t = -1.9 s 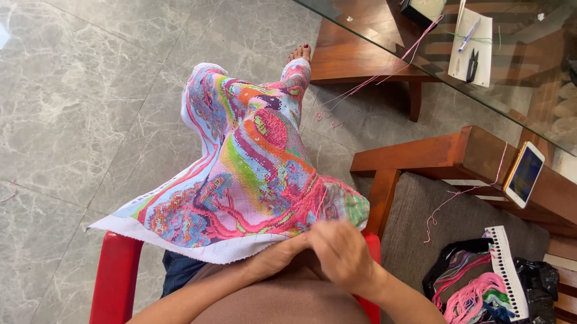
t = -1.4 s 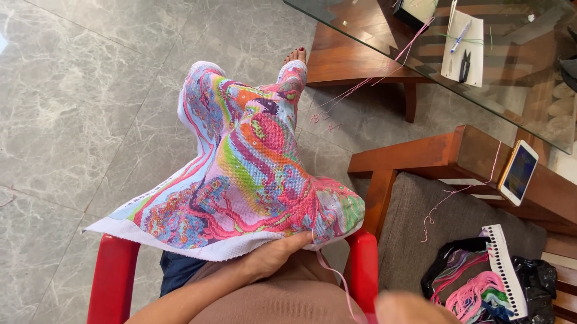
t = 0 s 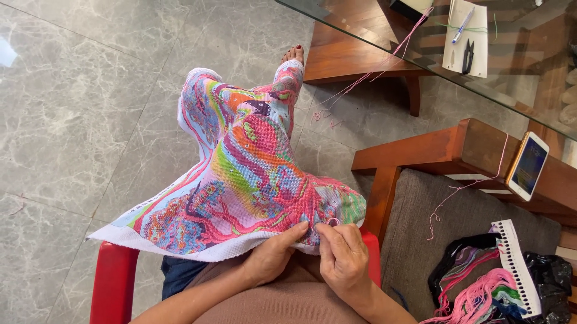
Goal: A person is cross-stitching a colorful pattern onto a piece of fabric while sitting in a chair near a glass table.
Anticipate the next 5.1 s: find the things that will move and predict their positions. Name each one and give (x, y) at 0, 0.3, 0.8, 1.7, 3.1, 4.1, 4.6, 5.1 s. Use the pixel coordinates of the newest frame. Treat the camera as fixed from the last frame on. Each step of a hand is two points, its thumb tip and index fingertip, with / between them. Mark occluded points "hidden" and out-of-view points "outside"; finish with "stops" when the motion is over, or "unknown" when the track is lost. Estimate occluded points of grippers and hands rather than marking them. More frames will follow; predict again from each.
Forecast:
needle with pink thread: (320, 224) (318, 224) (317, 222) (314, 211) (316, 219) (315, 219) (315, 220) (312, 224)
left hand: (303, 226)/(313, 226) (304, 225)/(310, 227) (307, 225)/(312, 227) (311, 231)/(321, 224) (306, 224)/(322, 221) (307, 223)/(322, 217) (306, 223)/(319, 220) (306, 226)/(318, 224)
right hand: (322, 231)/(319, 225) (321, 232)/(317, 225) (318, 231)/(316, 226) (330, 189)/(328, 196) (323, 228)/(318, 221) (327, 225)/(318, 222) (320, 227)/(318, 224) (314, 229)/(317, 231)

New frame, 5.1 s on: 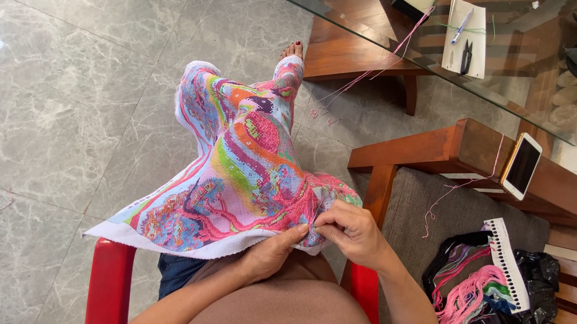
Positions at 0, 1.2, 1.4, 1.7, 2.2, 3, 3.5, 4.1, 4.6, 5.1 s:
needle with pink thread: (313, 222) (323, 282) (325, 295) (321, 225) (319, 225) (318, 219) (314, 220) (308, 222) stops
left hand: (306, 225)/(318, 222) (314, 231)/(324, 216) (314, 232)/(323, 221) (312, 235)/(325, 227) (311, 234)/(322, 225) (302, 219)/(312, 221) (303, 220)/(308, 222) (304, 220)/(306, 220) (304, 223)/(308, 222) (307, 230)/(319, 222)

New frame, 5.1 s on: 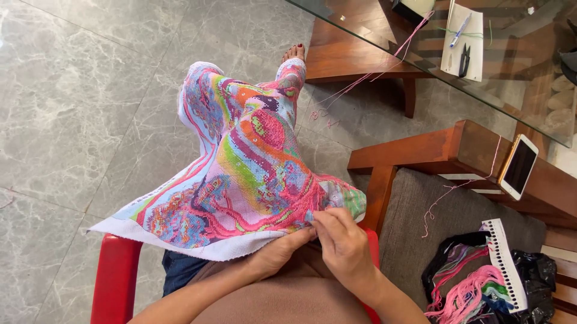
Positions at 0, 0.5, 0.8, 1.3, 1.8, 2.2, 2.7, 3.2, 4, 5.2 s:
needle with pink thread: (313, 216) (348, 167) (353, 167) (320, 212) (321, 212) (317, 217) (319, 217) (316, 214) (319, 281) (321, 232)
right hand: (317, 222)/(316, 216) (393, 122)/(395, 123) (386, 163)/(382, 162) (327, 225)/(324, 216) (332, 222)/(324, 217) (326, 223)/(321, 217) (321, 224)/(325, 219) (320, 225)/(315, 218) (346, 295)/(337, 293) (328, 228)/(326, 229)

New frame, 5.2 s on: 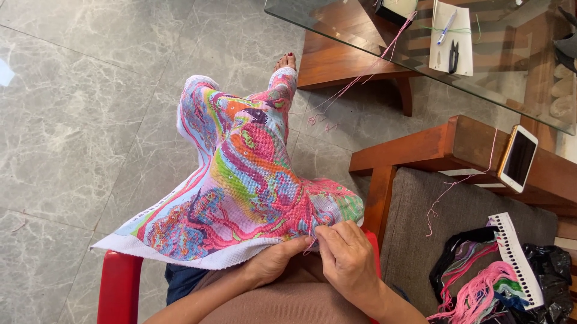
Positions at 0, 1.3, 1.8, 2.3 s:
left hand: (311, 238)/(322, 230) (312, 237)/(324, 226) (303, 239)/(311, 223) (298, 251)/(311, 239)
right hand: (321, 231)/(318, 231) (323, 230)/(322, 226) (314, 222)/(310, 221) (309, 237)/(308, 227)

